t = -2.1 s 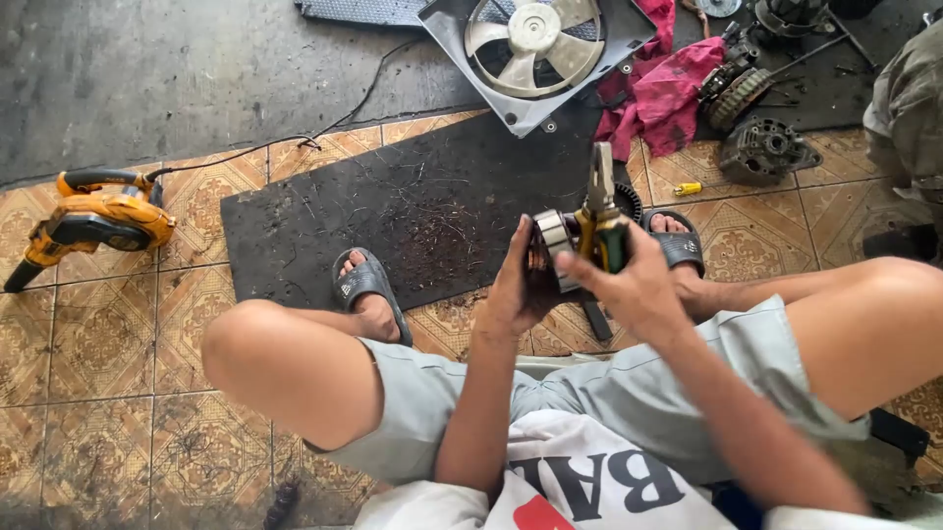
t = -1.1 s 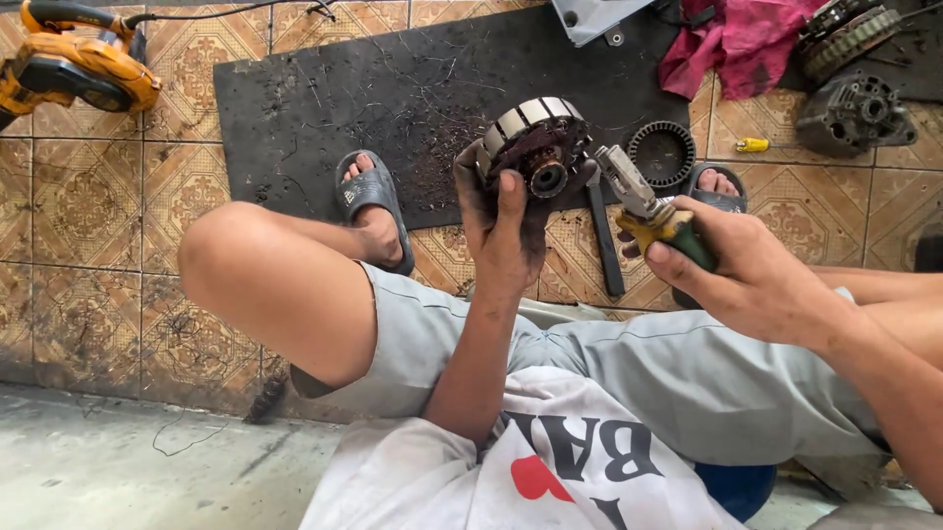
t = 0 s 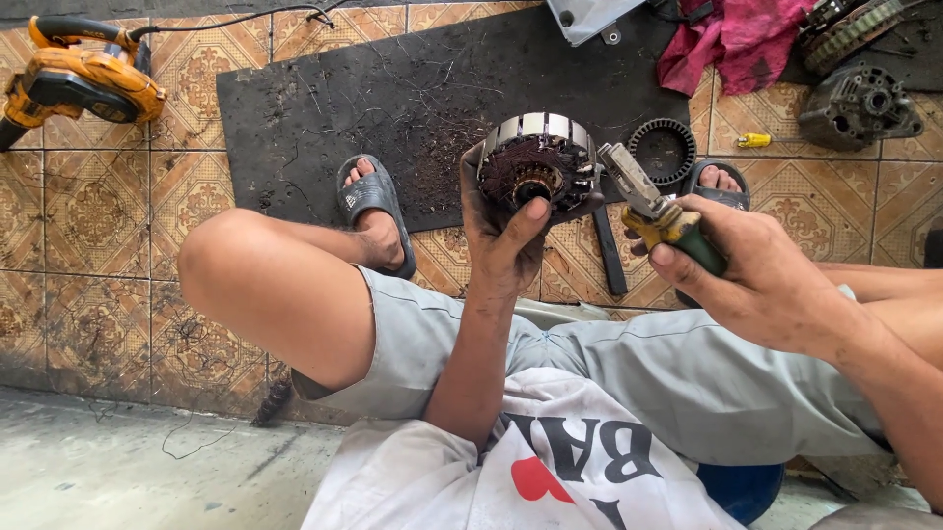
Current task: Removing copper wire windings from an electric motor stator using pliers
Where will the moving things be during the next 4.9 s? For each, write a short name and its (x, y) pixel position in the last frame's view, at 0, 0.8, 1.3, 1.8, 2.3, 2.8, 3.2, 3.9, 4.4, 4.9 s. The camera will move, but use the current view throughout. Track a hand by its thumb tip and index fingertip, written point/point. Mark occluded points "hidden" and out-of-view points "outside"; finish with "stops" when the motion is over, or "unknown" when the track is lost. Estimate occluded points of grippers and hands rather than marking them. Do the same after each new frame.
round motor stator with copper windings: (538, 162) (528, 158) (531, 172) (536, 190) (538, 205) (546, 176) (550, 162) (558, 181) (563, 175) (588, 220)
pliers with yellow and green handles: (659, 218) (652, 223) (647, 228) (639, 267) (640, 280) (622, 281) (669, 222) (675, 228) (676, 218) (774, 189)
left hand: (542, 207)/(489, 143) (541, 209)/(480, 147) (551, 218)/(489, 167) (549, 231)/(496, 179) (549, 240)/(498, 195) (568, 217)/(510, 168) (571, 209)/(512, 156) (586, 234)/(524, 176) (581, 228)/(523, 169) (623, 268)/(587, 188)
right hand: (654, 251)/(690, 262) (650, 261)/(663, 247) (648, 266)/(664, 252) (672, 289)/(630, 286) (671, 294)/(644, 306) (629, 322)/(640, 327) (681, 257)/(688, 274) (679, 257)/(716, 287) (669, 259)/(709, 242) (800, 223)/(750, 201)

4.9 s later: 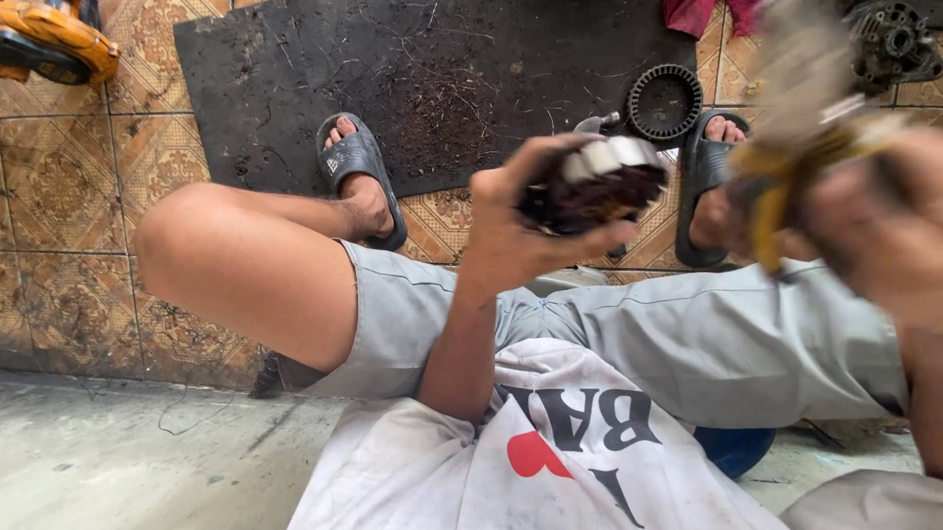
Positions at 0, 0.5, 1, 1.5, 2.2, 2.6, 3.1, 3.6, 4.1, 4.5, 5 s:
round motor stator with copper windings: (592, 181) (532, 158) (521, 171) (539, 175) (552, 148) (585, 144) (482, 119) (458, 130) (484, 136) (509, 139) (512, 135)
pliers with yellow and green handles: (803, 140) (726, 186) (652, 236) (661, 234) (663, 210) (635, 193) (638, 195) (563, 118) (623, 190) (622, 210) (627, 209)
left hand: (632, 234)/(592, 144) (540, 192)/(501, 128) (530, 209)/(490, 147) (541, 208)/(513, 146) (561, 189)/(524, 122) (594, 176)/(550, 118) (482, 142)/(422, 111) (462, 166)/(416, 116) (476, 174)/(441, 104) (512, 178)/(468, 113) (504, 177)/(467, 106)
right hand: (832, 179)/(772, 153) (718, 248)/(725, 165) (666, 269)/(682, 275) (673, 269)/(693, 275) (658, 244)/(684, 206) (651, 225)/(676, 198) (634, 231)/(665, 200) (567, 136)/(562, 145) (628, 226)/(655, 238) (630, 239)/(649, 248) (636, 239)/(656, 245)

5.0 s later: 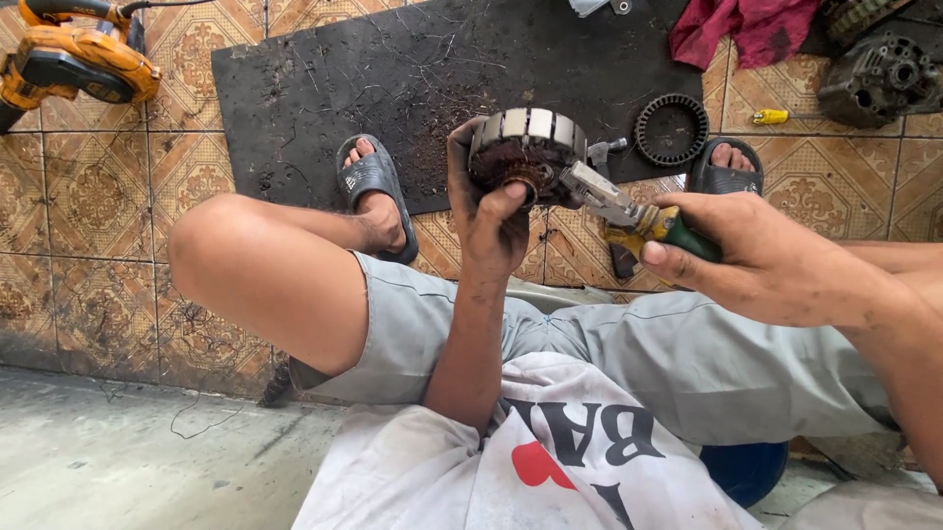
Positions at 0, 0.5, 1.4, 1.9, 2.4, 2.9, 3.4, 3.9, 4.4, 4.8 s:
round motor stator with copper windings: (528, 152) (529, 151) (534, 153) (514, 156) (520, 151) (522, 154) (521, 160) (526, 143) (534, 147) (454, 135)
pliers with yellow and green handles: (637, 224) (629, 232) (633, 231) (636, 232) (639, 231) (640, 231) (638, 229) (648, 203) (660, 198) (677, 258)
left hand: (519, 190)/(485, 125) (507, 188)/(479, 123) (529, 196)/(489, 125) (507, 181)/(462, 128) (498, 174)/(470, 131) (505, 190)/(478, 135) (515, 191)/(483, 148) (501, 153)/(490, 125) (512, 163)/(501, 132) (409, 123)/(445, 126)
right hand: (645, 252)/(666, 259) (633, 262)/(674, 269) (638, 263)/(665, 265) (638, 265)/(670, 264) (643, 262)/(660, 261) (643, 259)/(659, 258) (644, 260)/(670, 260) (636, 241)/(641, 197) (657, 241)/(662, 215) (698, 257)/(709, 255)

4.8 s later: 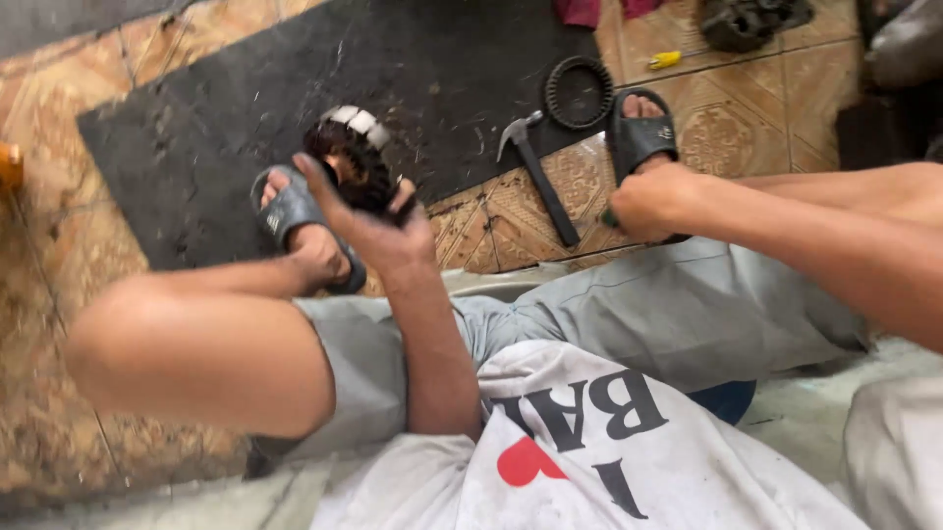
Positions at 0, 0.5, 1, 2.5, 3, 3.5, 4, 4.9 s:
round motor stator with copper windings: (354, 155) (372, 172) (406, 170) (412, 204) (417, 185) (403, 199) (373, 201) (378, 206)
pliers with yellow and green handles: (611, 216) (506, 186) (500, 201) stops
yellow-handled screwdriver: (678, 57) (678, 57) (678, 57) (590, 176) (738, 77) (861, 17) (625, 157) outside
left hand: (299, 155)/(342, 148) (314, 168)/(364, 169) (368, 154)/(387, 152) (345, 204)/(371, 192) (364, 206)/(366, 182) (337, 206)/(341, 182) (310, 193)/(298, 171) (313, 206)/(332, 184)
right hand: (630, 210)/(640, 206) (513, 193)/(516, 184) unknown

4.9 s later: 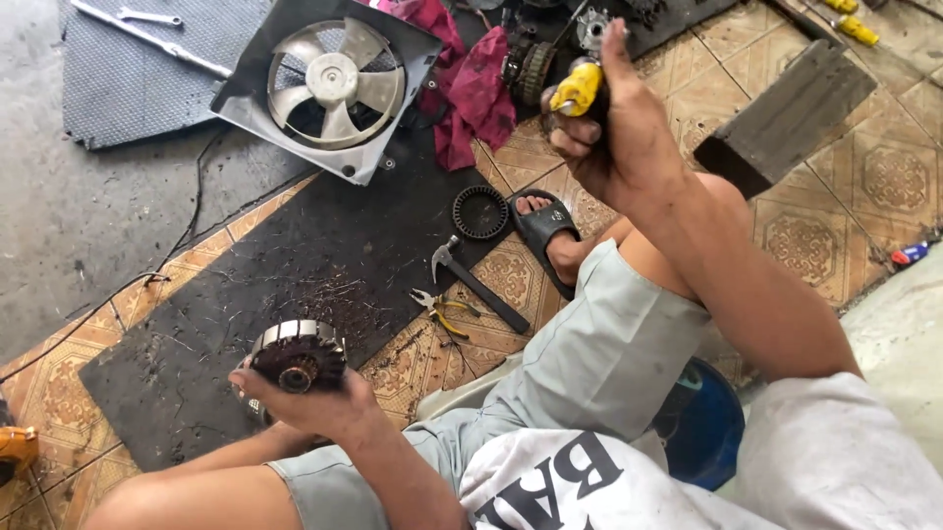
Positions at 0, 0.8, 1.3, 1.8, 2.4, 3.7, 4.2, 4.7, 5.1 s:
round motor stator with copper windings: (299, 358) (333, 321) (339, 325) (323, 336) (334, 332) (360, 319) (377, 305) (341, 305) (348, 317)
yellow-handled screwdriver: (578, 91) (444, 252) (459, 268) (532, 135) (447, 278) (404, 313) (403, 314) (476, 209) (482, 202)
left hand: (238, 377)/(263, 354) (275, 341)/(296, 327) (288, 343)/(302, 329) (272, 352)/(291, 335) (285, 346)/(306, 332) (318, 341)/(342, 341) (320, 320)/(343, 301) (321, 320)/(316, 311) (319, 332)/(312, 319)
right hand: (617, 20)/(569, 80) (470, 257)/(483, 253) (477, 265)/(488, 271) (540, 145)/(539, 122) (479, 274)/(473, 265) (441, 310)/(447, 298) (444, 311)/(453, 300) (509, 208)/(522, 195) (543, 193)/(541, 174)

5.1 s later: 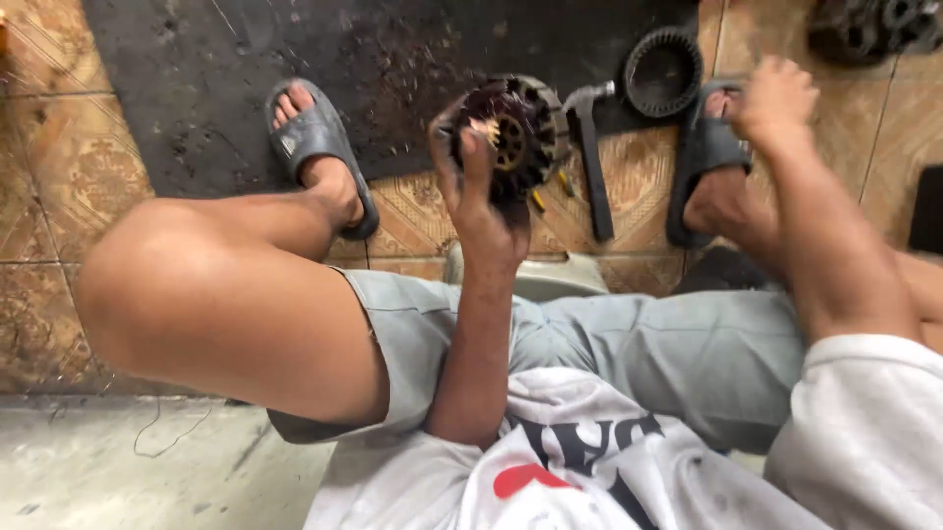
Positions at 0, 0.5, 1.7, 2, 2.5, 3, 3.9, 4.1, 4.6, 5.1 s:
round motor stator with copper windings: (508, 135) (492, 128) (529, 144) (533, 153) (545, 157) (552, 153) (524, 155) (510, 138) (387, 143) (499, 157)
pliers with yellow and green handles: (551, 187) (534, 186) hidden hidden hidden hidden hidden hidden outside hidden
yellow-handled screwdriver: (778, 81) (803, 78) stops
left hand: (472, 136)/(452, 103) (443, 143)/(402, 122) (540, 186)/(480, 81) (561, 194)/(475, 99) (575, 213)/(499, 92) (574, 209)/(508, 89) (523, 178)/(482, 95) (532, 154)/(459, 94) (398, 157)/(324, 125) (504, 194)/(439, 109)
right hand: (744, 91)/(765, 63) (525, 186)/(557, 151) (660, 267)/(638, 212) (672, 268)/(642, 216) (662, 283)/(677, 286) (658, 269)/(689, 287) (695, 253)/(687, 280) (648, 260)/(688, 252) (710, 290)/(691, 280) (731, 309)/(662, 238)

